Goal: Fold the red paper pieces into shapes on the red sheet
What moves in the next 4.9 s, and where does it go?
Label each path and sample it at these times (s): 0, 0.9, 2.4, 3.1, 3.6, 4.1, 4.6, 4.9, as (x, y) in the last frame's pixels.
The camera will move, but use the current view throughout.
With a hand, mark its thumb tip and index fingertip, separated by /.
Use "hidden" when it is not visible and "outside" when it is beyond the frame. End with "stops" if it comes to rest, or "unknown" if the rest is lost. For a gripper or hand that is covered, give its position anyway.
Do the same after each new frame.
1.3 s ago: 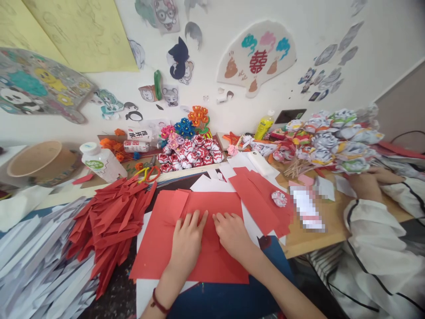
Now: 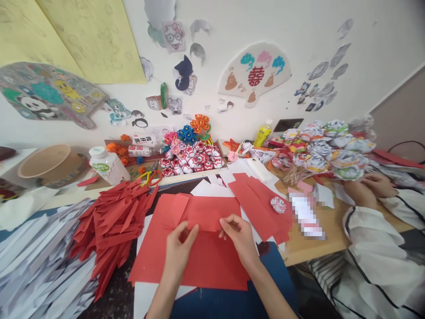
folded red paper piece: (209, 222) (211, 238) stops
left hand: (198, 226)/(194, 235) (202, 225)/(204, 223) (197, 234)/(206, 221) (197, 234)/(207, 221) (198, 236)/(206, 222) (190, 239)/(203, 225) (195, 236)/(207, 221) (193, 235)/(207, 221)
right hand: (223, 219)/(223, 229) (218, 220)/(214, 221) (218, 225)/(209, 220) (220, 223)/(207, 220) (216, 225)/(208, 221) (220, 228)/(208, 221) (220, 226)/(210, 217) (221, 229)/(209, 217)

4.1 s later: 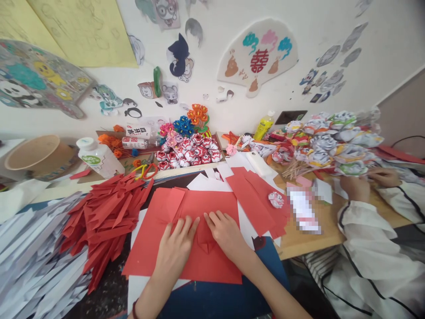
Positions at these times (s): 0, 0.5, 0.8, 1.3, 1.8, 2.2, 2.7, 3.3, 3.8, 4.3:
folded red paper piece: (206, 235) (206, 234) (207, 233) (206, 234) (205, 234) (206, 235) (205, 223) (201, 221) stops
left hand: (185, 233)/(198, 219) (190, 230)/(203, 216) (188, 229)/(203, 215) (187, 224)/(203, 213) (190, 222)/(198, 214) (202, 218)/(200, 226) (194, 222)/(193, 221) (191, 216)/(192, 216) (189, 216)/(194, 217) (189, 224)/(197, 217)
right hand: (215, 223)/(204, 215) (215, 221)/(206, 212) (217, 223)/(206, 212) (216, 224)/(205, 213) (222, 228)/(208, 217) (216, 220)/(212, 220) (214, 212)/(216, 216) (212, 216)/(209, 211) (209, 213)/(207, 216) (211, 215)/(205, 215)

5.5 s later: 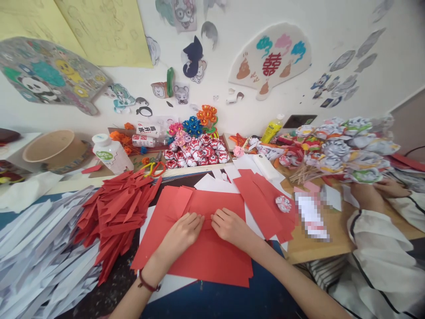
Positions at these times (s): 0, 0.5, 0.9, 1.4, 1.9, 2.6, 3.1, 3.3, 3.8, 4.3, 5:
left hand: (196, 225)/(204, 219) (196, 227)/(207, 216) (196, 225)/(205, 216) (201, 221)/(203, 219) (212, 219)/(209, 225) (191, 227)/(199, 221) (195, 228)/(200, 225) (197, 224)/(198, 225) (196, 220)/(197, 224) (196, 220)/(196, 224) (194, 228)/(210, 218)
right hand: (216, 220)/(216, 225) (225, 226)/(211, 214) (223, 226)/(211, 217) (215, 219)/(216, 218) (214, 219)/(217, 224) (224, 215)/(221, 207) (222, 223)/(219, 225) (222, 221)/(219, 224) (221, 218)/(222, 221) (220, 217)/(221, 220) (221, 216)/(222, 218)

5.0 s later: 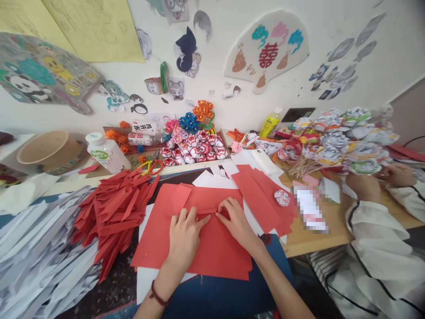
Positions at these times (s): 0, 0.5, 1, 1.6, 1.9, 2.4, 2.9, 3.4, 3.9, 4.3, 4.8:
folded red paper piece: (207, 212) (207, 213) (208, 212) (208, 214) (208, 213) (208, 213) (209, 214) (209, 214) (209, 217) (211, 230) hidden
left hand: (193, 224)/(209, 215) (180, 230)/(195, 218) (188, 228)/(201, 219) (197, 217)/(196, 219) (196, 215)/(196, 220) (196, 214)/(194, 217) (199, 211)/(199, 210) (202, 215)/(204, 217) (199, 223)/(203, 222) (204, 230)/(205, 235) (144, 228)/(151, 212)
right hand: (220, 212)/(221, 214) (222, 214)/(220, 213) (222, 214)/(218, 208) (221, 215)/(217, 210) (222, 214)/(217, 211) (221, 215)/(217, 211) (222, 217)/(216, 212) (218, 214)/(216, 217) (217, 219)/(215, 216) (220, 223)/(216, 232) (215, 220)/(207, 223)

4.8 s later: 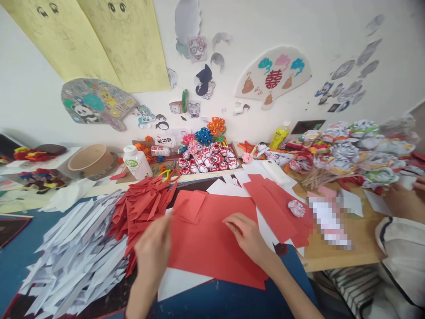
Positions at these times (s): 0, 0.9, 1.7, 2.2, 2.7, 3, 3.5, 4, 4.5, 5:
small red paper piece: (192, 206) (193, 203) (222, 217) (224, 235) (224, 235) (227, 242) (227, 241) (226, 242) (220, 244) (220, 243)
left hand: (169, 225)/(175, 212) (195, 215)/(192, 209) (215, 226)/(223, 218) (215, 236)/(219, 235) (218, 253)/(226, 239) (217, 253)/(226, 238) (217, 253)/(226, 236) (218, 253)/(227, 238) (202, 253)/(210, 235) (215, 252)/(220, 237)
right hand: (230, 223)/(223, 225) (231, 221)/(226, 223) (238, 222)/(232, 211) (235, 234)/(231, 236) (238, 231)/(231, 224) (241, 247)/(230, 234) (242, 247)/(230, 231) (240, 247)/(229, 234) (239, 247)/(228, 235) (234, 249)/(223, 236)

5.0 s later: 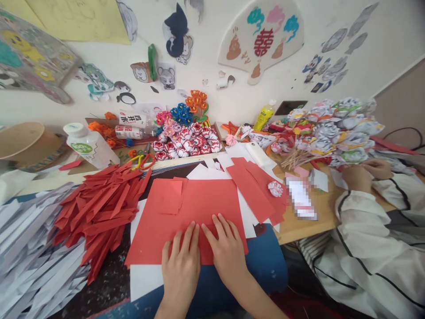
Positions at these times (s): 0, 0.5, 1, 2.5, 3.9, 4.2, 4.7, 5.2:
small red paper piece: (201, 232) (212, 226) (212, 213) (210, 220) stops
left hand: (194, 243)/(200, 227) (198, 231)/(201, 218) (204, 213)/(206, 220) (200, 206)/(202, 204) (198, 213)/(207, 202) (198, 212)/(208, 203) (194, 215)/(207, 203) (193, 214)/(203, 201)
right hand: (215, 236)/(203, 225) (239, 232)/(223, 224) (218, 212)/(209, 199) (216, 202)/(212, 205) (219, 209)/(207, 201) (220, 210)/(208, 201) (222, 213)/(210, 201) (222, 217)/(210, 201)

